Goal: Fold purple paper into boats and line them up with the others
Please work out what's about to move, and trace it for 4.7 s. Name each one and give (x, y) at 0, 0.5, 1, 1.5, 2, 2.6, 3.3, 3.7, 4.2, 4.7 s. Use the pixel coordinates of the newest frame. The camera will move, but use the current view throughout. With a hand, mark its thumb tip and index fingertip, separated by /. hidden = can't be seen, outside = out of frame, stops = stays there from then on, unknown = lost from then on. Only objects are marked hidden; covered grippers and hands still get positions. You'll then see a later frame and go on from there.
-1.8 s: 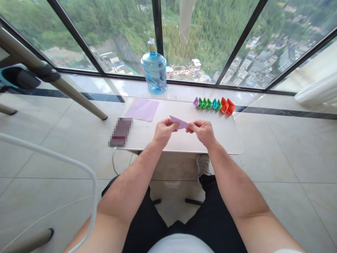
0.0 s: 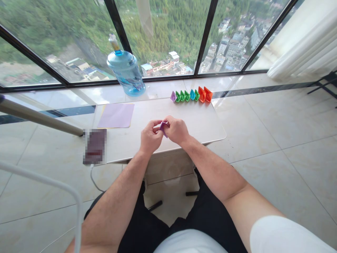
folded purple paper: (163, 127) (161, 125) (161, 124) (163, 123) (155, 123) (154, 126) (156, 126) (156, 128) (160, 126) (159, 126)
left hand: (164, 130)/(163, 122) (159, 127)/(160, 121) (158, 125)/(158, 121) (161, 126)/(159, 118) (158, 123)/(157, 117) (162, 125)/(159, 121) (160, 124)/(159, 121) (159, 127)/(158, 123) (161, 124)/(161, 123) (164, 126)/(161, 124)
right hand: (164, 124)/(163, 124) (163, 125)/(162, 124) (163, 123)/(164, 123) (165, 122)/(163, 117) (162, 122)/(159, 115) (159, 121)/(162, 123) (158, 119)/(164, 120) (156, 127)/(158, 124) (159, 126)/(162, 120) (159, 121)/(162, 121)

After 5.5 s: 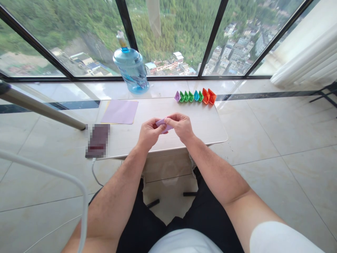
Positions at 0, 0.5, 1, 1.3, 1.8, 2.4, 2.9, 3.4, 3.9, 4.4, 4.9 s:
folded purple paper: (164, 124) (165, 121) (167, 124) (166, 123) (162, 117) (158, 120) (159, 120) (163, 125) (165, 125) stops
left hand: (169, 125)/(166, 124) (171, 126)/(168, 124) (169, 128)/(168, 129) (168, 126)/(167, 128) (165, 122)/(164, 122) (164, 121)/(158, 114) (157, 119)/(156, 117) (166, 125)/(160, 123) (167, 124)/(162, 123) stops
right hand: (164, 119)/(166, 120) (164, 120)/(167, 121) (165, 116)/(168, 123) (167, 115)/(167, 121) (166, 118)/(166, 118) (164, 121)/(165, 121) (166, 123)/(163, 123) stops

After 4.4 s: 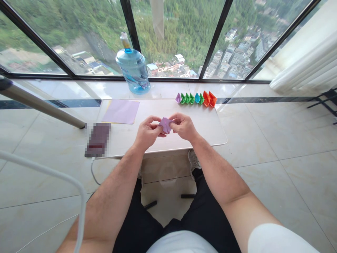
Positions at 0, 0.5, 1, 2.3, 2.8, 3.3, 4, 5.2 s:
folded purple paper: (165, 125) (167, 125) (167, 125) (165, 123) (164, 123) (162, 121) (162, 120) (166, 117)

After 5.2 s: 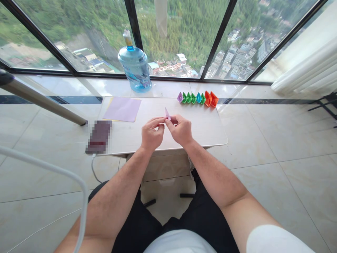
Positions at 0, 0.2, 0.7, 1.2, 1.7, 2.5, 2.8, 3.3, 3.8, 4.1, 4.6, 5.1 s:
folded purple paper: (168, 115) (167, 116) (165, 124) (166, 124) (166, 123) (166, 123) (167, 125) (165, 125) (166, 125) (166, 126) (164, 121) (164, 123)
left hand: (163, 124)/(168, 120) (163, 119)/(159, 113) (166, 124)/(163, 125) (164, 123)/(164, 120) (164, 123)/(164, 122) (161, 122)/(162, 121) (162, 125)/(164, 122) (160, 125)/(161, 122) (167, 123)/(165, 122) (168, 126)/(166, 125) (165, 120)/(161, 122) (168, 121)/(164, 118)
right hand: (166, 120)/(166, 120) (170, 119)/(170, 120) (166, 122)/(170, 127) (169, 122)/(166, 120) (168, 121)/(170, 123) (168, 122)/(168, 122) (172, 124)/(166, 121) (171, 125)/(166, 123) (165, 125)/(166, 122) (165, 126)/(167, 126) (167, 122)/(166, 123) (164, 125)/(165, 124)

